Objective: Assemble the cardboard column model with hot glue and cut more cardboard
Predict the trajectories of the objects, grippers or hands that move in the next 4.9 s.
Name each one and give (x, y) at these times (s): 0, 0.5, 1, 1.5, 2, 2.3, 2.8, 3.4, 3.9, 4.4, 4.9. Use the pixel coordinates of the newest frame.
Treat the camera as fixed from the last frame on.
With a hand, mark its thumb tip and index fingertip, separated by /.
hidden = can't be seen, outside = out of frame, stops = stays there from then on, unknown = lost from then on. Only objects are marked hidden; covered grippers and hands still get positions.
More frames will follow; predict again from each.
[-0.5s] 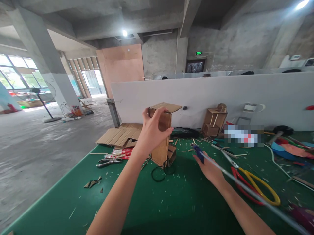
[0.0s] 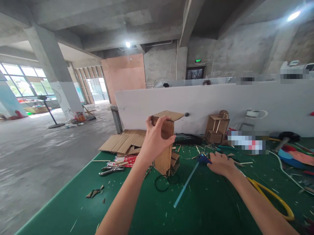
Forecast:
blue hot glue gun: (204, 160) (206, 162) (210, 165) (210, 165) (212, 163) (221, 164) (222, 165) stops
tall cardboard column: (165, 144) (165, 148) (167, 149) (169, 147) (167, 145) (168, 147) (170, 147) (170, 147) (172, 146) stops
small cardboard box with black cord: (175, 161) (176, 170) (178, 172) (176, 171) (174, 170) (174, 170) (174, 170) (173, 170) (174, 168) (176, 157) (175, 154)
left hand: (173, 137)/(170, 120) (172, 141)/(169, 121) (161, 137)/(154, 118) (163, 141)/(159, 122) (161, 139)/(156, 120) (163, 143)/(160, 123) (164, 144)/(161, 123) (165, 143)/(163, 122) (167, 143)/(161, 114) (169, 144)/(158, 110) (168, 144)/(159, 110)
right hand: (208, 160)/(208, 156) (182, 137)/(178, 118) (180, 150)/(184, 140) (179, 179)/(178, 156) (197, 178)/(202, 184) (205, 178)/(209, 181) (182, 150)/(183, 147) (181, 181)/(171, 161) (178, 175)/(170, 157) (176, 160)/(174, 147) (179, 155)/(175, 143)

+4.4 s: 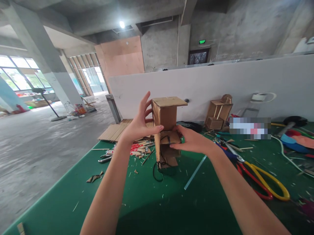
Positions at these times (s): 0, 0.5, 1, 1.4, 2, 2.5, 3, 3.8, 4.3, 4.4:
small cardboard box with black cord: (170, 143) (170, 140) (168, 141) (169, 143) (168, 146) (168, 141) (172, 134) (174, 130) (176, 126) (175, 125)
left hand: (163, 129)/(150, 92) (162, 130)/(151, 92) (159, 128)/(149, 94) (158, 128)/(148, 94) (158, 127)/(148, 93) (159, 127)/(149, 92) (162, 132)/(159, 98) (164, 133)/(158, 94) (164, 134)/(161, 96) (164, 134)/(161, 97)
right hand: (172, 146)/(170, 133) (175, 141)/(172, 130) (173, 143)/(171, 131) (176, 142)/(173, 132) (174, 145)/(170, 135) (175, 140)/(172, 130) (180, 132)/(178, 123) (182, 129)/(177, 118) (186, 126)/(182, 115) (187, 125)/(183, 114)

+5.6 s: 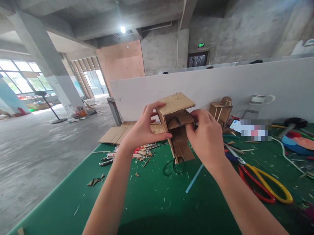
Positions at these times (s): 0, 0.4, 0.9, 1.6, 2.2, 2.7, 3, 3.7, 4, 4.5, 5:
tall cardboard column: (177, 131) (178, 133) (174, 139) (173, 142) (171, 142) (168, 138) (167, 138) (165, 134) (164, 134) (162, 132) (160, 133)
small cardboard box with black cord: (180, 123) (181, 123) (176, 123) (173, 123) (173, 131) (170, 139) (169, 140) (168, 141) (168, 139) (166, 141) (166, 142)
left hand: (170, 137)/(165, 105) (171, 138)/(166, 106) (169, 133)/(166, 105) (165, 126)/(164, 104) (167, 129)/(160, 104) (157, 112)/(154, 102) (157, 112)/(153, 102) (159, 114)/(154, 101) (161, 116)/(156, 102) (156, 113)/(151, 101) (153, 116)/(147, 101)
right hand: (193, 122)/(189, 116) (192, 122)/(190, 116) (189, 123)/(188, 118) (185, 124)/(184, 118) (182, 130)/(181, 126) (180, 136)/(178, 132) (179, 138)/(176, 134) (177, 138)/(173, 134) stops

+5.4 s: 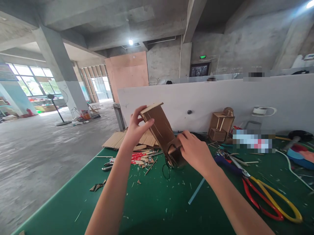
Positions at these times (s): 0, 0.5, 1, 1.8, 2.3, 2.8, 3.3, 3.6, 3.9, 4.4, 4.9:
tall cardboard column: (162, 134) (142, 119) (150, 139) (166, 144) stops
small cardboard box with black cord: (176, 151) (184, 151) (195, 153) (191, 154) (193, 153) (193, 153) (193, 153) (193, 153) (193, 153) (192, 153) (203, 160)
left hand: (152, 121)/(146, 107) (123, 110)/(113, 103) (133, 116)/(130, 109) (162, 137)/(154, 110) (144, 145)/(141, 131) (150, 195)/(179, 190) outside outside/(197, 233) (173, 218)/(178, 210) (165, 200)/(175, 197) (197, 187)/(180, 161)
right hand: (185, 144)/(180, 141) (192, 143)/(186, 139) (203, 145)/(198, 142) (196, 151)/(192, 143) (193, 179)/(189, 169) (189, 213)/(187, 187) (222, 180)/(220, 171) (202, 165)/(204, 160) (194, 185)/(190, 174) (193, 159)/(198, 154) (198, 172)/(208, 165)

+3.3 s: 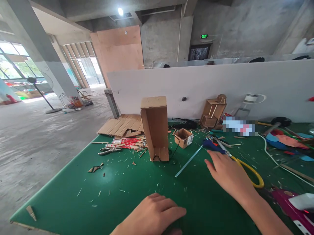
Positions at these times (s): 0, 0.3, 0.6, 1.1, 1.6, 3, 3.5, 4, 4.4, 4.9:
small cardboard box with black cord: (184, 138) (184, 138) (184, 138) (184, 138) (192, 144) (193, 228) (198, 230) (205, 233) (171, 187) (172, 189)
left hand: (182, 234)/(187, 215) (182, 205)/(181, 199) (162, 190)/(167, 184) (156, 178)/(165, 175) (184, 166)/(171, 145) (187, 218)/(184, 202) unknown
right hand: (207, 160)/(206, 153) (191, 148)/(193, 144) (183, 165)/(180, 156) (184, 143)/(188, 139) (186, 154)/(196, 148) (189, 146)/(188, 140) (166, 177)/(159, 172) (227, 146)/(223, 140) (196, 146)/(196, 146) (197, 142)/(195, 141)

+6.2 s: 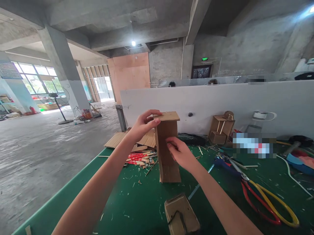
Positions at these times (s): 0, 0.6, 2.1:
tall cardboard column: (168, 147) (205, 152) (207, 167)
left hand: (159, 118)/(161, 115) (144, 129)/(151, 126) (152, 135)/(158, 132)
right hand: (168, 144)/(165, 144) (173, 138)/(171, 141) (169, 139)/(165, 140)

